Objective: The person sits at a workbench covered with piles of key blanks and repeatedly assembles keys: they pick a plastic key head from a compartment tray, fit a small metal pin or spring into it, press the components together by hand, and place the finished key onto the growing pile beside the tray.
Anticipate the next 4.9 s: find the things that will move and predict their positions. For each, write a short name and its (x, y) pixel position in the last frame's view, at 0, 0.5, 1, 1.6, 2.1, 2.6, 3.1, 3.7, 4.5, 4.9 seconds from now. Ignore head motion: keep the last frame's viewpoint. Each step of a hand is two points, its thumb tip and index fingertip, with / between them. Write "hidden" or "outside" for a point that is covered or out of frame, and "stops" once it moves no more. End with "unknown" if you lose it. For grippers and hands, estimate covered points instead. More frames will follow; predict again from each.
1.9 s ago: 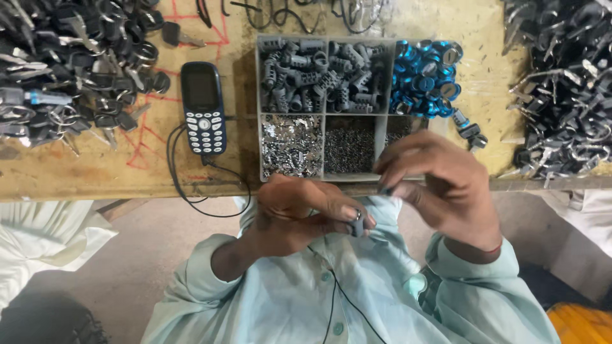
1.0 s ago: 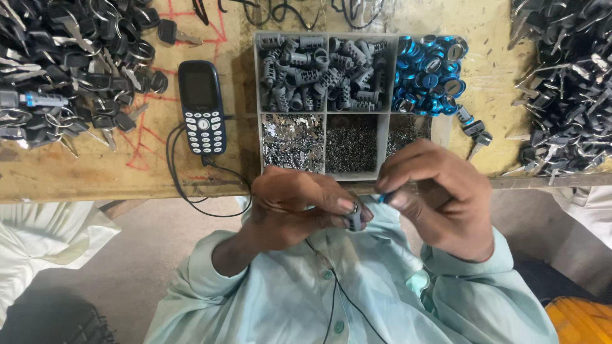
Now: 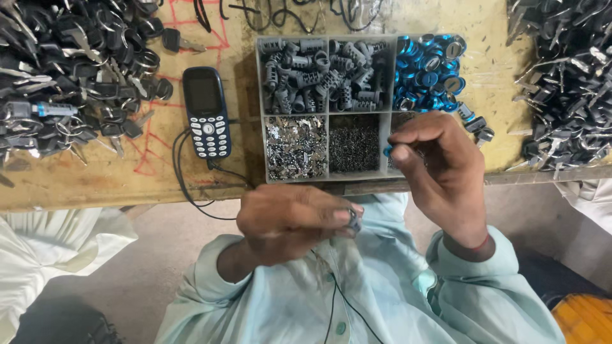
gray lock cylinder: (353, 223) (359, 197) (363, 196) (364, 204) (364, 210) (378, 198) (376, 196) (371, 202) (373, 194) (368, 199)
blue lock cap: (388, 151) (377, 200) (377, 199) (373, 207) (369, 215) (384, 200) (384, 194) (378, 202) (381, 195) (375, 199)
ring of black keys with blue-capped cylinder: (474, 124) (474, 124) (474, 124) (474, 124) (474, 124) (497, 164) (421, 186) (397, 188) (398, 180) (392, 183)
left hand: (351, 233)/(342, 220) (355, 210)/(351, 199) (358, 210)/(354, 208) (360, 233)/(376, 215) (371, 217)/(374, 199) (382, 203)/(382, 186) (367, 197)/(375, 184) (369, 207)/(369, 193) (375, 201)/(374, 177) (379, 199)/(378, 177)
right hand: (397, 142)/(403, 136) (386, 211)/(382, 188) (390, 210)/(381, 188) (376, 228)/(374, 184) (472, 155)/(485, 129) (477, 173)/(496, 160) (422, 190)/(469, 189) (391, 207)/(415, 185) (394, 202)/(422, 164) (390, 200)/(403, 183)

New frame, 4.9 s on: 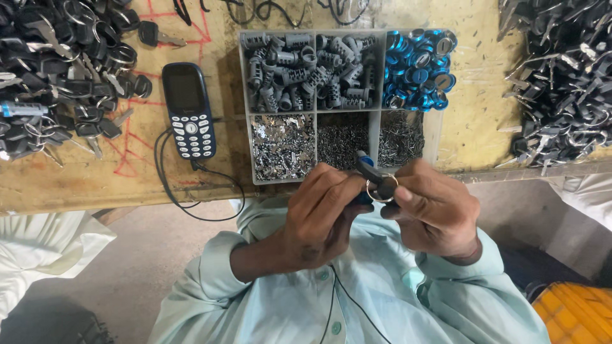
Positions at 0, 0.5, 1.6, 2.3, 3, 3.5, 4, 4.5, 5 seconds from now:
small metal shutter plate: hidden hidden hidden (293, 162) (354, 179) (357, 177) (350, 176) (342, 175) (355, 175)
left hand: (369, 200)/(368, 178) (369, 216)/(367, 185) (289, 167)/(286, 150) (286, 177)/(292, 157) (343, 183)/(349, 173) (345, 182)/(349, 170) (339, 179)/(342, 167) (340, 179)/(341, 173) (349, 182)/(349, 174)
right hand: (380, 200)/(393, 184) (368, 213)/(401, 169) (346, 164)/(349, 149) (342, 154)/(351, 146) (362, 176)/(358, 174) (366, 178)/(364, 173) (360, 178)/(370, 163) (395, 154)/(405, 139) (389, 164)/(395, 156)

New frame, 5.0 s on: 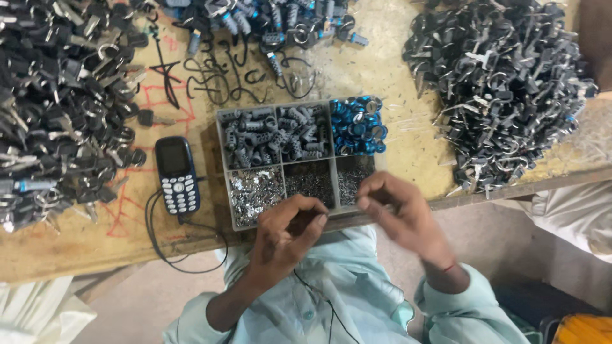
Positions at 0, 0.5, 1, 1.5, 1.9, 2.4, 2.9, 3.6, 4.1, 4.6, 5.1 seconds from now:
gray lock cylinder: hidden hidden hidden hidden (311, 115) (337, 196) (334, 194) (321, 204) (330, 217) (330, 209) (335, 211)
blue lock cap: hidden hidden hidden hidden hidden hidden hidden hidden hidden (375, 159) (345, 213)
small metal shutter plate: (325, 213) (326, 213) (320, 224) (315, 217) (318, 214) (324, 218) (321, 212) (313, 208) hidden hidden hidden
right hand: (353, 200)/(356, 193) (332, 218)/(337, 212) (327, 230)/(328, 216) (314, 122)/(313, 114) (311, 129)/(308, 109) (338, 205)/(326, 188) (340, 200)/(326, 191) (338, 211)/(319, 197) (361, 145)/(363, 138) (368, 171)/(369, 149) (350, 216)/(336, 208)

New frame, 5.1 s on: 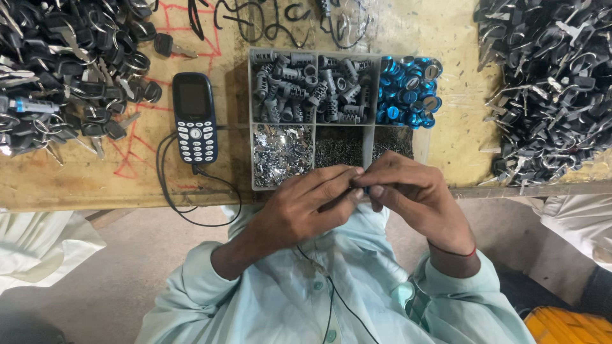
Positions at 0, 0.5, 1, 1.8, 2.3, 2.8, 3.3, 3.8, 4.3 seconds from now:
gray lock cylinder: (358, 185) (356, 212) (329, 176) (341, 178) (342, 183) (346, 185) (393, 153) (447, 118) (447, 118)
blue lock cap: (366, 188) (353, 183) (340, 177) (351, 179) (352, 186) (355, 187) (398, 159) (446, 128) (446, 128)
pair of black keys on a ring: hidden hidden hidden (491, 87) (524, 106) (423, 174) (364, 198) (440, 147) (440, 147)
left hand: (348, 206)/(350, 199) (363, 217)/(367, 197) (338, 183)/(340, 167) (347, 187)/(352, 169) (347, 190)/(356, 173) (340, 190)/(354, 172) (348, 206)/(356, 185) (290, 173)/(287, 166) (285, 175)/(289, 161)
right hand: (375, 193)/(363, 183) (364, 210)/(367, 187) (490, 61)/(503, 63) (475, 84)/(488, 85) (586, 104)/(560, 93) (459, 171)/(437, 182) (369, 202)/(362, 158) (448, 155)/(457, 126) (338, 172)/(344, 162)

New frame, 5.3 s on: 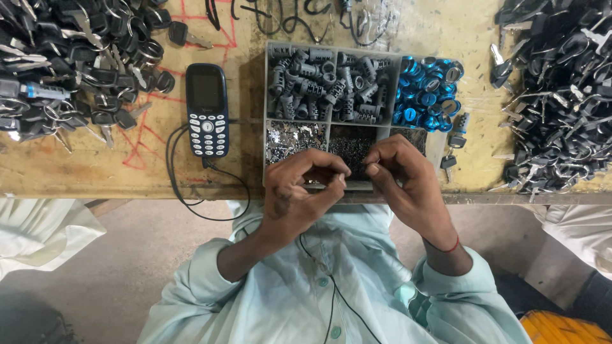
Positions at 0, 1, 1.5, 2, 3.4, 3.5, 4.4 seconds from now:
small metal shutter plate: (342, 176) (367, 177) (367, 192) (360, 184) (367, 191) (369, 191) (354, 195)
left hand: (344, 175)/(344, 160) (347, 193)/(359, 176) (357, 198)/(361, 191) (355, 188)/(360, 183) (358, 193)/(363, 185) (359, 193)/(365, 184) (347, 202)/(349, 189)
right hand: (373, 168)/(373, 165) (370, 175)/(373, 169) (372, 194)/(380, 172) (402, 170)/(411, 166) (374, 193)/(385, 188) (375, 192)/(386, 189) (359, 197)/(363, 192)

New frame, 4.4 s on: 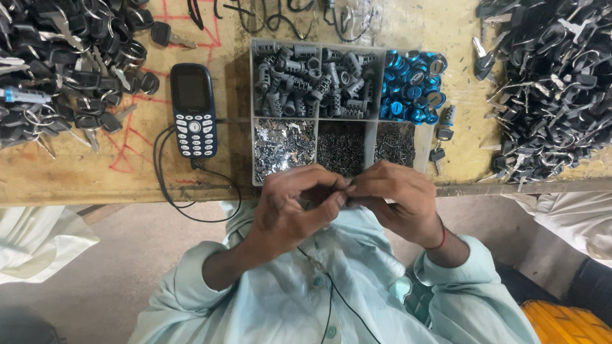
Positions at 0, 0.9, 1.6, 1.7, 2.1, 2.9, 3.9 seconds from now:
gray lock cylinder: hidden (354, 171) (347, 178) (343, 175) (351, 199) (351, 196) (421, 167)
blue lock cap: hidden hidden hidden hidden (402, 106) (356, 197) (434, 169)
left hand: (339, 198)/(340, 185) (331, 185)/(337, 182) (339, 187)/(333, 181) (345, 186)/(338, 175) (343, 203)/(350, 190) (342, 215)/(342, 204) (190, 159)/(200, 127)
right hand: (351, 192)/(354, 187) (360, 181)/(355, 150) (368, 193)/(352, 175) (367, 186)/(349, 168) (402, 124)/(403, 113) (368, 198)/(376, 187) (437, 170)/(443, 143)

